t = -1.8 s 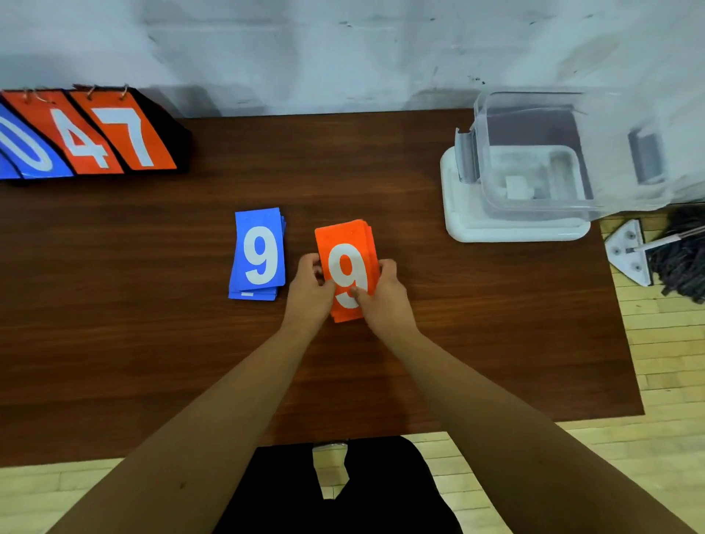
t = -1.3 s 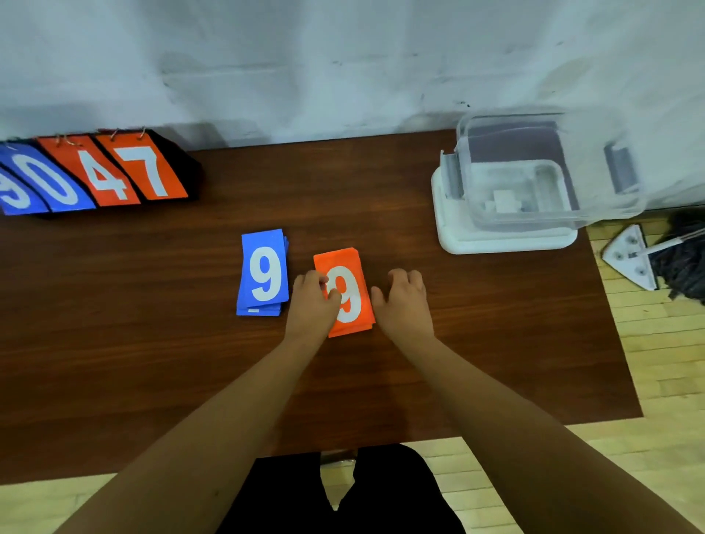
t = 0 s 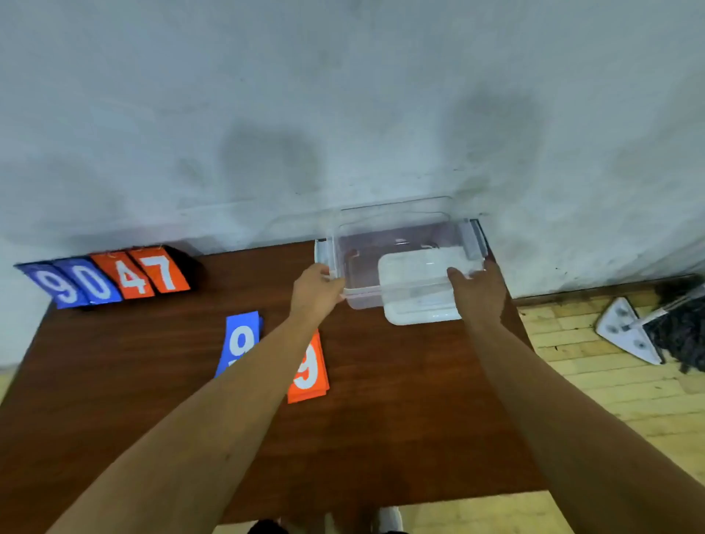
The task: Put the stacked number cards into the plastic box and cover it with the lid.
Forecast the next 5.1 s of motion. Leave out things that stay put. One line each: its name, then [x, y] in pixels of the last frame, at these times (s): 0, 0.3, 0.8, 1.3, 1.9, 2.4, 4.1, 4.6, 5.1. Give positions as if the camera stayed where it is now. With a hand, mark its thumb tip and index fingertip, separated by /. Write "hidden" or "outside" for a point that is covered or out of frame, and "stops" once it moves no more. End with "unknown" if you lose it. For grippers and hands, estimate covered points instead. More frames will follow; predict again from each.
stack of blue number cards: [239, 342] [239, 342] [239, 342] [239, 342] [239, 342] [240, 346] [98, 339] [118, 357] [125, 358]
clear plastic box: [400, 255] [287, 265] [137, 310] [114, 337] stops
left hand: [340, 283]/[335, 278] [212, 308]/[214, 304] [38, 352]/[41, 338] [13, 374]/[23, 363] [159, 330]/[160, 325] [223, 346]/[212, 350] [72, 332]/[75, 328] [91, 348]/[93, 346] [149, 291]/[154, 286]
right hand: [451, 267]/[482, 260] [327, 270]/[354, 259] [150, 325]/[183, 316] [115, 364]/[156, 351] [213, 324]/[226, 329] [239, 342]/[256, 345] [86, 331]/[97, 327] [106, 343]/[118, 342] [200, 299]/[210, 297]

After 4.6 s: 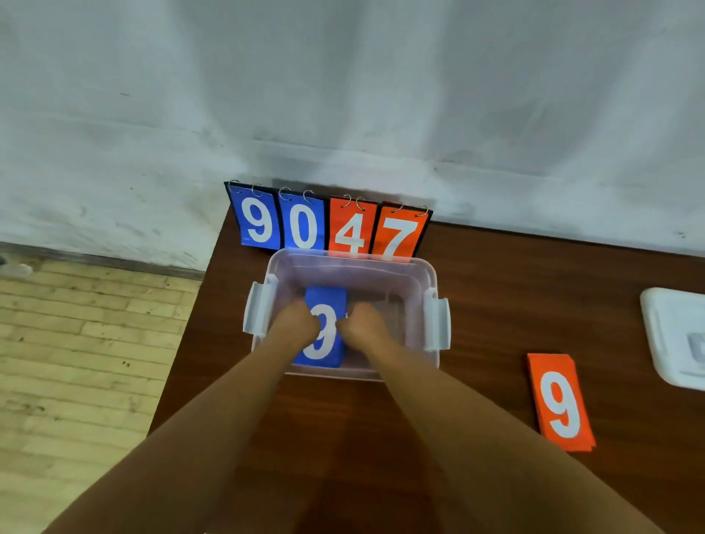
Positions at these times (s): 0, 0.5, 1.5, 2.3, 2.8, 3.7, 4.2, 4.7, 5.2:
stack of orange number cards: [560, 402] [560, 402] [564, 409] [377, 309] [407, 337] [432, 349] stops
white box lid with handle: [681, 339] [681, 339] [681, 339] [681, 339] [681, 339] [681, 339] [681, 339] [687, 341] [656, 320]
left hand: [314, 317]/[306, 311] [481, 293]/[484, 285] [546, 393]/[529, 387] [361, 297]/[347, 284] [393, 326]/[383, 317] [459, 297]/[450, 285] [689, 328]/[680, 323] [694, 336]/[652, 330] [657, 309]/[643, 279]
right hand: [337, 318]/[343, 316] [545, 323]/[538, 316] [575, 412]/[569, 411] [452, 328]/[448, 341] [458, 348]/[460, 346] [555, 333]/[550, 343] outside outside outside

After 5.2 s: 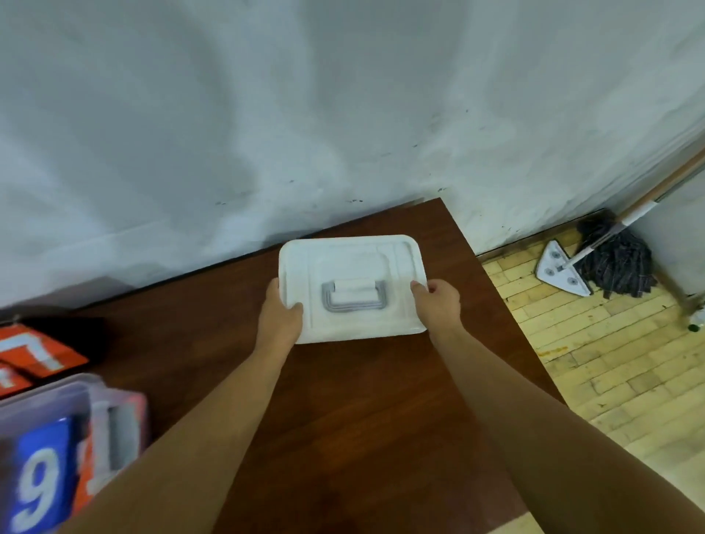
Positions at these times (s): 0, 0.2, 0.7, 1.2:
white box lid with handle: [352, 288] [279, 281] outside outside
left hand: [296, 301]/[283, 275] [197, 304]/[186, 273] outside outside
right hand: [413, 280]/[416, 289] [362, 277]/[371, 271] [83, 406]/[106, 386] [63, 475]/[88, 450]

